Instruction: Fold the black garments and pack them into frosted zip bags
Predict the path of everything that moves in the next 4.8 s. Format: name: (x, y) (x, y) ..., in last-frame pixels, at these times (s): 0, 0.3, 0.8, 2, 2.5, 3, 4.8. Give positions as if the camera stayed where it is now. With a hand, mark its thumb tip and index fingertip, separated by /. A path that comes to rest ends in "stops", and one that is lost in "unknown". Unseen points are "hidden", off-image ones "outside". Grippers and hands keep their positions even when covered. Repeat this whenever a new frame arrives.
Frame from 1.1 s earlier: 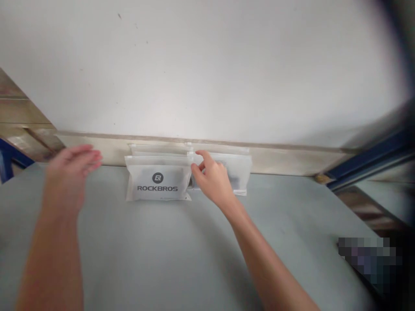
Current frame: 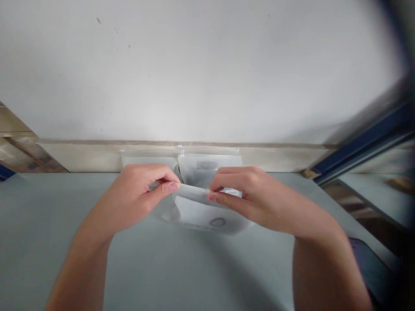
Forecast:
frosted ROCKBROS zip bag: (206, 212) (194, 199) (195, 206) (202, 169) (252, 189) (301, 209) (301, 209)
black garment: hidden hidden hidden (181, 167) (150, 139) (200, 202) (207, 272)
left hand: (177, 182)/(174, 192) (155, 174)/(152, 182) (150, 179)/(152, 183) (191, 194)/(194, 195) (143, 134)/(152, 124) (205, 187)/(204, 188) (121, 233)/(121, 230)
right hand: (210, 193)/(215, 204) (234, 189)/(239, 197) (245, 191)/(249, 198) (255, 179)/(254, 129) unknown

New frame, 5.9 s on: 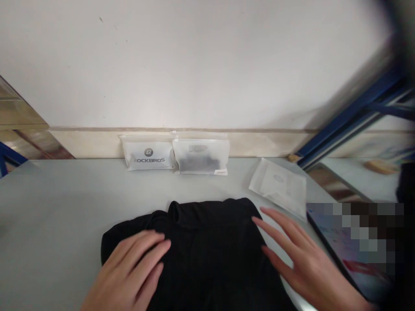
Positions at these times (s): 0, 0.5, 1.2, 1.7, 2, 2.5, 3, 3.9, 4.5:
frosted zip bag with label: (202, 156) (202, 156) (202, 156) (202, 156) (202, 156) (202, 156) (202, 156) (217, 155) (222, 157)
black garment: (204, 257) (205, 248) (201, 234) stops
black garment: (199, 163) (199, 163) (199, 163) (199, 163) (199, 163) (199, 163) (199, 163) (215, 171) (218, 173)
left hand: (160, 248)/(174, 227) (180, 199)/(179, 185) (185, 221)/(184, 200) (185, 222)/(183, 201) (184, 221)/(183, 201) (203, 218)/(200, 199) (198, 203)/(198, 194) (188, 153)/(187, 154) (189, 156)/(189, 161)
right hand: (269, 246)/(254, 224) (239, 191)/(235, 176) unknown

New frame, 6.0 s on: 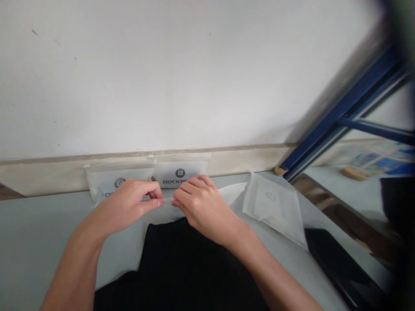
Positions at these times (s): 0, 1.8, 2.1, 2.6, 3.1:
frosted zip bag with label: (224, 197) (184, 191) (193, 188) (177, 179) (261, 206)
black garment: hidden hidden hidden (161, 179) (134, 185)
right hand: (176, 199)/(180, 203) (178, 206)/(176, 214) (171, 216)/(166, 212) (208, 161)/(213, 180) (289, 197)/(288, 198)

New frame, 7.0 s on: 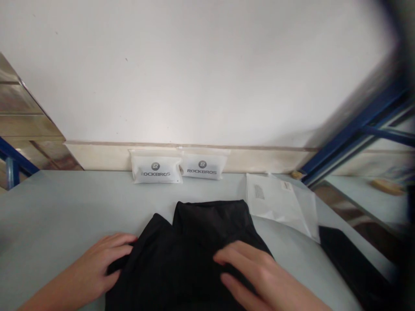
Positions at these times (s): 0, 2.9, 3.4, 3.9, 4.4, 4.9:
frosted ROCKBROS zip bag: (156, 168) (156, 168) (156, 168) (156, 168) (160, 165) (225, 191)
black garment: (191, 255) (220, 244) stops
left hand: (124, 266)/(139, 252) (227, 251)/(219, 219) unknown

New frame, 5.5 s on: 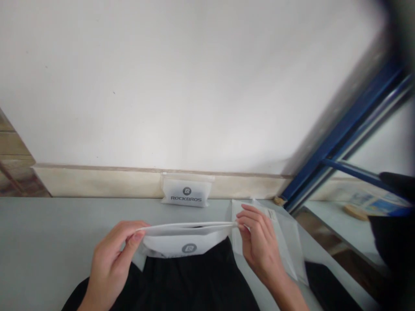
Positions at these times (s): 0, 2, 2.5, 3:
frosted ROCKBROS zip bag: (188, 239) (153, 276) (182, 228) (263, 226)
right hand: (239, 226)/(233, 225) (207, 277)/(194, 250) (237, 220)/(226, 216) (283, 267)/(277, 243)

